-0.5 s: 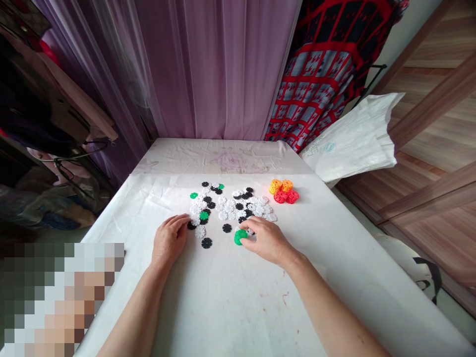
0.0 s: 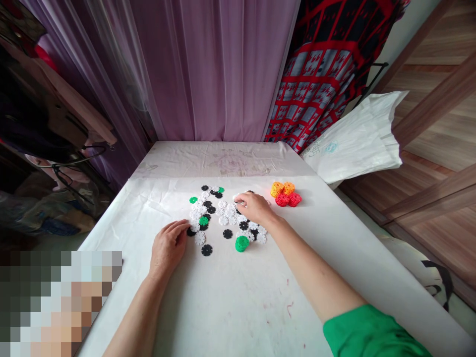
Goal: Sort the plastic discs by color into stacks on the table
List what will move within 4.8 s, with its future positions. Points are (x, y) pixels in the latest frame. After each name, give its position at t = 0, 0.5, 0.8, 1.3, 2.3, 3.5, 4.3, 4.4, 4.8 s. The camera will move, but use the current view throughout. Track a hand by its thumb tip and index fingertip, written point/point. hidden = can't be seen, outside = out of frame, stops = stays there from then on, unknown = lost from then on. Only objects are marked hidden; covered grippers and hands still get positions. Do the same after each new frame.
green plastic disc: (221, 189) (221, 190) (224, 191) (238, 217) hidden hidden hidden hidden hidden
green plastic disc: (193, 200) (193, 200) (193, 200) (193, 200) (193, 200) (193, 200) (189, 202) (189, 202) (232, 211)
right hand: (239, 206)/(234, 203) (220, 194)/(219, 189) (223, 194)/(223, 191) (241, 222)/(235, 211) (209, 222)/(205, 218) (240, 229)/(237, 224) (190, 206)/(191, 202) (190, 204)/(191, 201) (232, 215)/(232, 211)

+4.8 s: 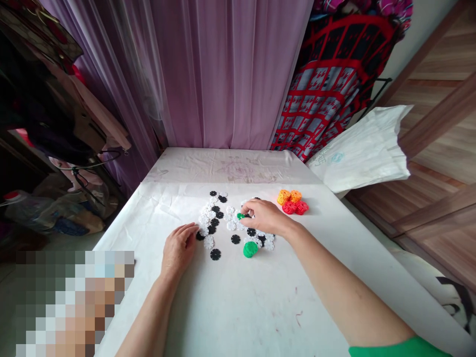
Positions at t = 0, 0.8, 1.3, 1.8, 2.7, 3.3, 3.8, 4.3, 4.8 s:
stack of green discs: (250, 250) (250, 250) (250, 250) (250, 250) (250, 250) (250, 248) (249, 249) (268, 244) (308, 223)
left hand: (193, 233)/(200, 229) (225, 261)/(233, 244) (229, 266)/(241, 242) (232, 265)/(243, 242) (233, 262)/(241, 241) (221, 258)/(226, 239) stops
right hand: (241, 221)/(240, 216) (272, 251)/(260, 237) (261, 252)/(254, 241) (262, 256)/(256, 249) (259, 259)/(255, 252) (249, 256)/(248, 228) (249, 256)/(247, 229) (268, 251)/(268, 225) (304, 229)/(309, 210)

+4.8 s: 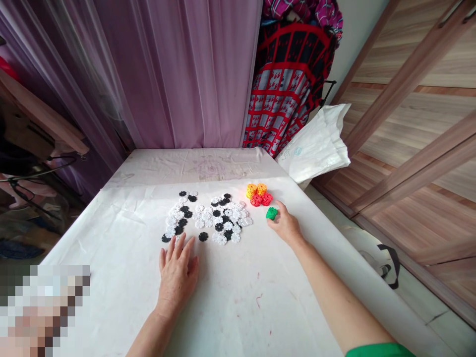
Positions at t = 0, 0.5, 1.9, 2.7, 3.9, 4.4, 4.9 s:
right hand: (269, 219)/(274, 202) (269, 212)/(276, 196) (278, 202)/(276, 203) (279, 217)/(275, 218) (265, 232)/(261, 233) unknown

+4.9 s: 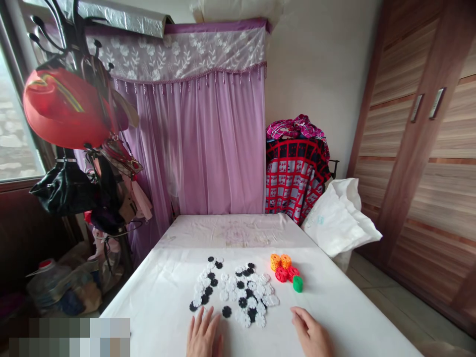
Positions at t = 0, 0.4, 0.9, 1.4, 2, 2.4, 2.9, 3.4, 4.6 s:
pile of black and white discs: (233, 292) (233, 292) (233, 291) (233, 290) (234, 300) (235, 318) (236, 327) (236, 330) (221, 322)
left hand: (212, 333)/(220, 315) (215, 337)/(224, 318) (217, 325)/(209, 298) (218, 306)/(216, 282) (233, 280)/(232, 265) (238, 308)/(239, 284) (228, 318)/(230, 294) (225, 321)/(223, 295) (286, 286)/(273, 250)
right hand: (294, 314)/(290, 312) (296, 317)/(292, 316) (255, 308)/(261, 287) (242, 292)/(240, 277) (238, 277)/(236, 269) (235, 288)/(231, 279) (239, 278)/(236, 270) (235, 286)/(231, 281) (291, 243)/(279, 248)

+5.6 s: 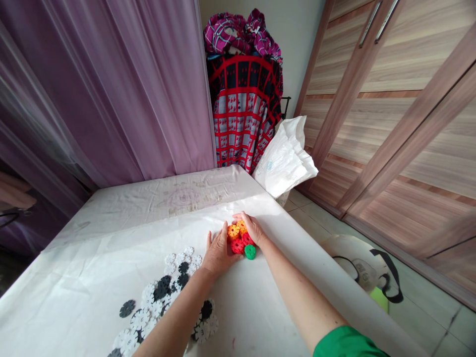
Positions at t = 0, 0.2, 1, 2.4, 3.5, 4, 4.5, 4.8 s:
stack of green discs: (250, 252) (250, 252) (250, 252) (250, 252) (250, 252) (250, 252) (253, 260) (257, 259)
left hand: (241, 257)/(227, 222) (241, 261)/(227, 226) (224, 272)/(227, 251) (220, 258)/(229, 246) (221, 260)/(224, 240) (232, 272)/(231, 261) (229, 277)/(233, 269) (224, 285)/(229, 276)
right hand: (242, 210)/(232, 217) (242, 214)/(232, 221) (263, 237)/(260, 238) (261, 253)/(254, 241) (259, 241)/(251, 227) (260, 262)/(260, 249) (252, 266)/(255, 252) (254, 265)/(257, 252)

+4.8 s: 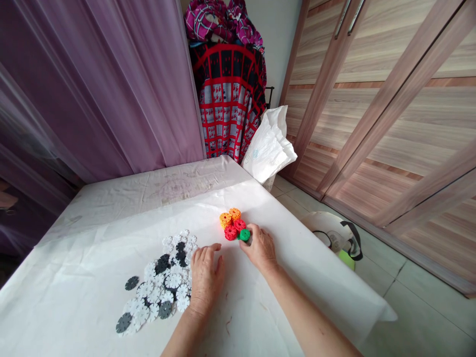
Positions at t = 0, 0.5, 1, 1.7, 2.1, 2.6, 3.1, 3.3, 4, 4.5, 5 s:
left hand: (217, 258)/(221, 250) (213, 267)/(217, 257) (215, 271)/(220, 261) (215, 273)/(221, 263) (211, 276)/(218, 266) (208, 278)/(215, 268) (206, 279)/(214, 268) (189, 285)/(195, 270) (155, 311)/(147, 283) (150, 321)/(154, 296) (156, 323)/(164, 304)
right hand: (243, 241)/(245, 230) (242, 240)/(244, 226) (248, 238)/(249, 226) (260, 246)/(250, 244) (260, 236)/(250, 232) (237, 229)/(232, 230) (239, 227)/(233, 227) (236, 231)/(228, 228) (174, 290)/(168, 273) (191, 287)/(186, 277) (186, 294)/(180, 287)

